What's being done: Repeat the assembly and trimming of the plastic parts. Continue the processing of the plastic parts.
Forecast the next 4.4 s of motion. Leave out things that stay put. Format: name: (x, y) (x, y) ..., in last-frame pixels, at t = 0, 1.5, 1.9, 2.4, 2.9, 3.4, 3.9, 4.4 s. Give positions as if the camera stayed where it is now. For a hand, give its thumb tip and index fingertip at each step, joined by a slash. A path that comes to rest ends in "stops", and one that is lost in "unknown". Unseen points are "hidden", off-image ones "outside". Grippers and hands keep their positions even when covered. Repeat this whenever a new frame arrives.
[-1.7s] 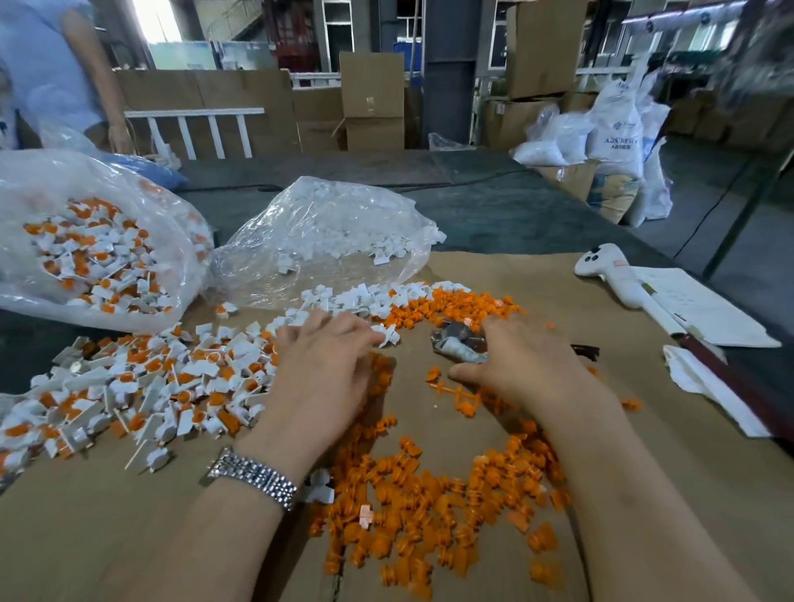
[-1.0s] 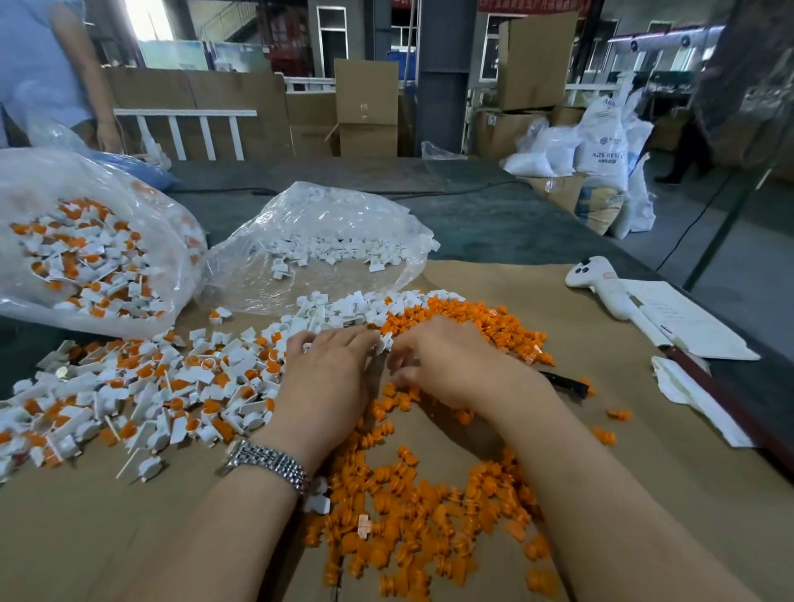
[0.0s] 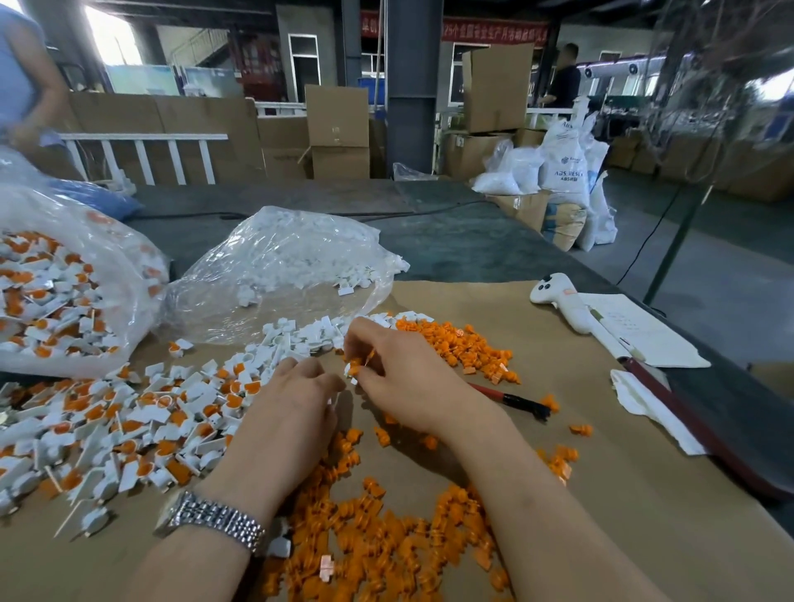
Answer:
small white plastic part: (335, 397) (328, 358) (328, 351) (332, 356) (315, 345) (314, 345) (313, 347) (310, 353)
small orange plastic part: (355, 365) (340, 352) (338, 348) (336, 344) (330, 339) (330, 343) (327, 349) (326, 355)
left hand: (338, 387)/(352, 369) (329, 360)/(330, 358) (328, 353)/(334, 344) (326, 358)/(330, 335) (313, 356)/(325, 332) (316, 351)/(326, 328) (318, 346)/(318, 343) (320, 356)/(319, 353)
right hand: (361, 367)/(349, 358) (344, 347)/(345, 343) (339, 347)/(343, 344) (345, 347)/(341, 340) (332, 355)/(325, 333) (336, 352)/(324, 327) (330, 356)/(324, 330) (328, 364)/(316, 338)

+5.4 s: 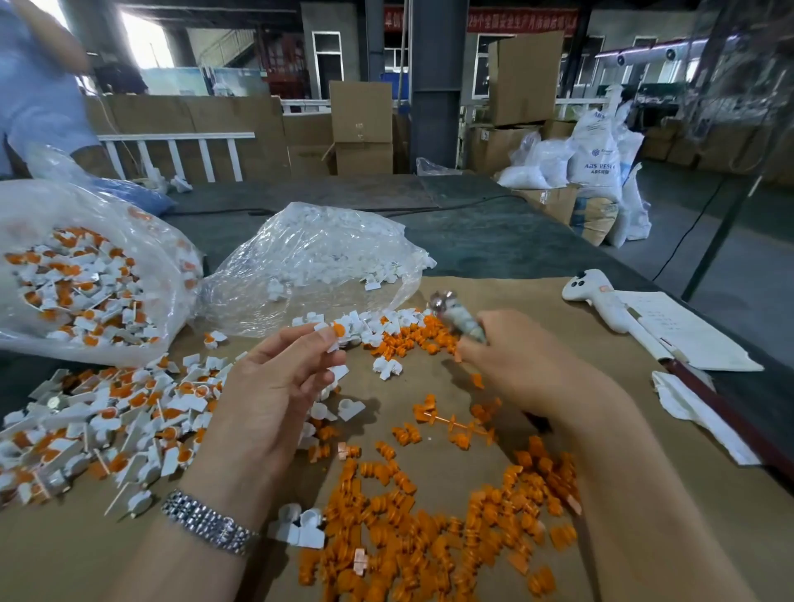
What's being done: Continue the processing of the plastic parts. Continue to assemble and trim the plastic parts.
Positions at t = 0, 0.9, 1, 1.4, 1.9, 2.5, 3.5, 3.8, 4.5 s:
cutting pliers with taped handle: (481, 338) (399, 354) (396, 353) (389, 354) (455, 365) (464, 410) stops
small white plastic part: (324, 330) (341, 326) (338, 327) (336, 335) hidden hidden hidden hidden hidden
small white plastic part: hidden hidden hidden hidden hidden hidden (372, 366) (370, 357) (356, 343)
small orange plastic part: hidden hidden hidden hidden hidden hidden (379, 364) (379, 358) (370, 338)
left hand: (334, 333)/(334, 326) (348, 330)/(349, 329) (348, 330)/(349, 331) (327, 327)/(332, 326) (354, 371)/(367, 365) (369, 394)/(354, 377) (372, 372)/(377, 361) (364, 372)/(371, 356) (356, 353)/(363, 337)
right hand: (458, 342)/(464, 357) (355, 344)/(384, 377) (350, 340)/(382, 369) (353, 333)/(387, 376) (418, 367)/(452, 358) (396, 419)/(407, 406) (386, 361)/(379, 356) (386, 355)/(377, 352) (373, 353)/(370, 331)

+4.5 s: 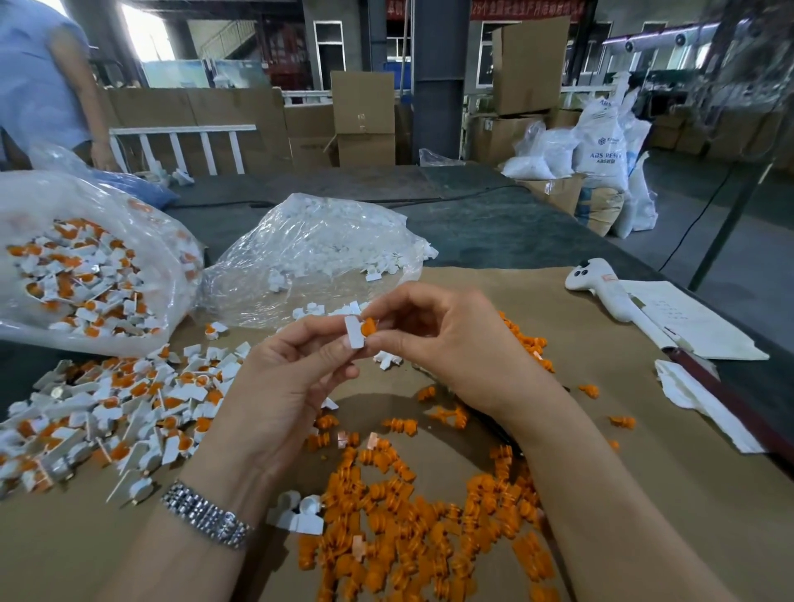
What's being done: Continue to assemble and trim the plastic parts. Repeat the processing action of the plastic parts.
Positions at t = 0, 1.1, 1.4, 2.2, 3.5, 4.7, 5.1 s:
cutting pliers with taped handle: (459, 400) (459, 400) (456, 380) (412, 350) (398, 350) (479, 373) (479, 373)
small white plastic part: (354, 331) (350, 343) (348, 346) (330, 320) (334, 324) hidden hidden
small orange plastic part: (368, 326) (362, 342) (359, 339) (341, 315) (341, 318) hidden hidden
left hand: (354, 342)/(361, 325) (357, 346)/(357, 339) (354, 341)/(352, 333) (334, 318)/(332, 311) (342, 322)/(335, 323) (366, 352)/(391, 326) (402, 367)/(404, 362)
right hand: (371, 342)/(369, 320) (415, 336)/(429, 320) (451, 392)/(470, 375) (384, 358)/(415, 384) (361, 354)/(390, 373) (395, 416)/(393, 414) (407, 395)/(403, 395)

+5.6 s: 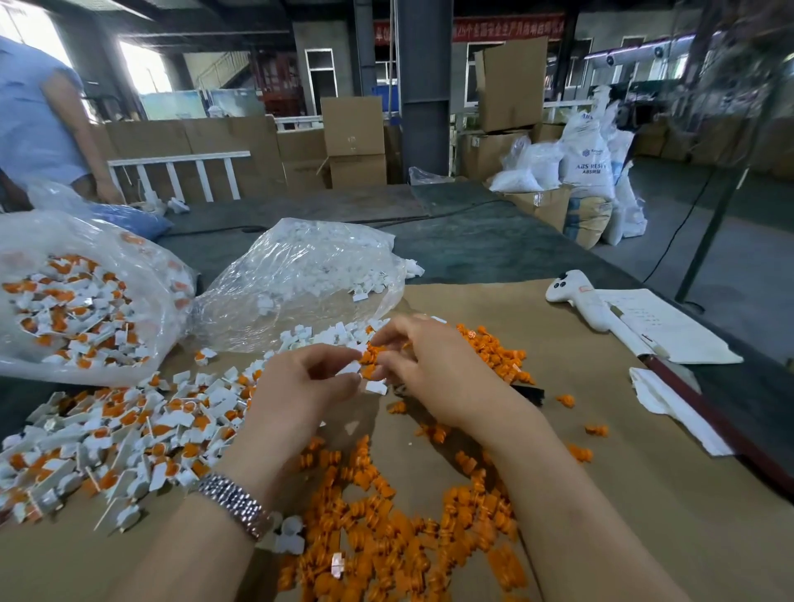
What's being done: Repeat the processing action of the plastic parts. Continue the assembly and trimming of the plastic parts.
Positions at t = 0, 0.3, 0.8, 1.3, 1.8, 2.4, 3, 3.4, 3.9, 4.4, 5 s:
cutting pliers with taped handle: (454, 387) (454, 387) (454, 387) (454, 387) (454, 387) (454, 387) (454, 387) (454, 387) (437, 396) (431, 369) (377, 365)
small white plastic part: (350, 369) (340, 360) (340, 377) (344, 360) (345, 361) (339, 352) (340, 360) (339, 360) (325, 352) (313, 344) (315, 334)
small orange plastic part: (371, 354) (364, 360) (347, 366) (353, 363) (355, 360) (352, 349) (350, 357) (350, 361) (333, 351) (324, 343) (323, 333)
left hand: (358, 377)/(364, 355) (352, 370)/(347, 358) (341, 358)/(335, 379) (345, 386)/(347, 359) (354, 373)/(346, 353) (347, 368)/(345, 345) (341, 362)/(340, 366) (343, 366)/(340, 370) (329, 350)/(329, 353) (319, 346)/(322, 346) (320, 338)/(320, 337)
right hand: (380, 352)/(372, 346) (368, 349)/(364, 351) (356, 363)/(354, 363) (359, 358)/(356, 356) (355, 348)/(361, 358) (356, 363)/(348, 343) (353, 364)/(344, 346) (350, 368)/(341, 352) (408, 417)/(436, 379) (417, 375)/(437, 387) (363, 377)/(375, 402)

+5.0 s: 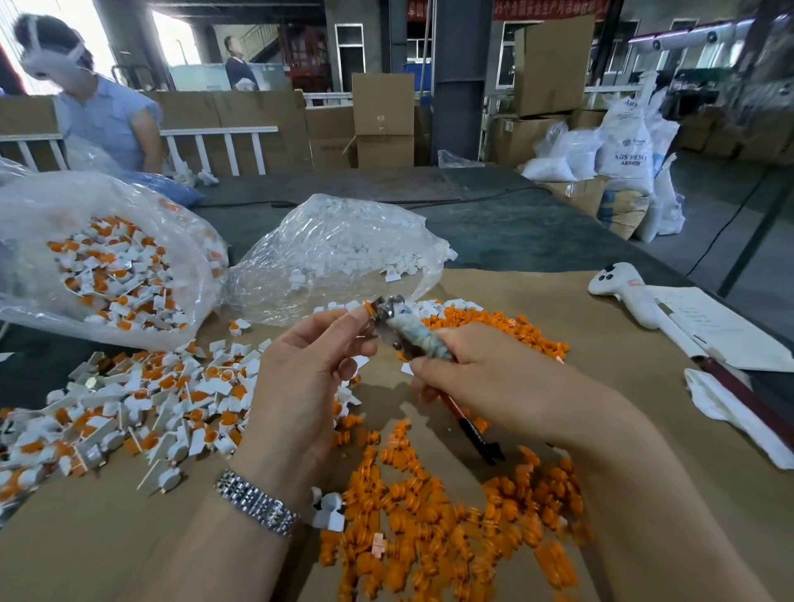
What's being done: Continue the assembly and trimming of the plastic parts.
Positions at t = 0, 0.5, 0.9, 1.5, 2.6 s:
cutting pliers with taped handle: (429, 345) (414, 346) (422, 344) (455, 358) (474, 383)
small white plastic part: (361, 309) (357, 316) (363, 322) (375, 337) hidden
left hand: (367, 313)/(365, 313) (360, 317)/(360, 322) (357, 315)/(365, 324) (370, 321)/(377, 331) (329, 327)/(328, 338)
right hand: (410, 357)/(419, 384) (370, 347)/(401, 372) (379, 343)/(413, 382) (414, 345)/(443, 348) (400, 301)/(421, 330)

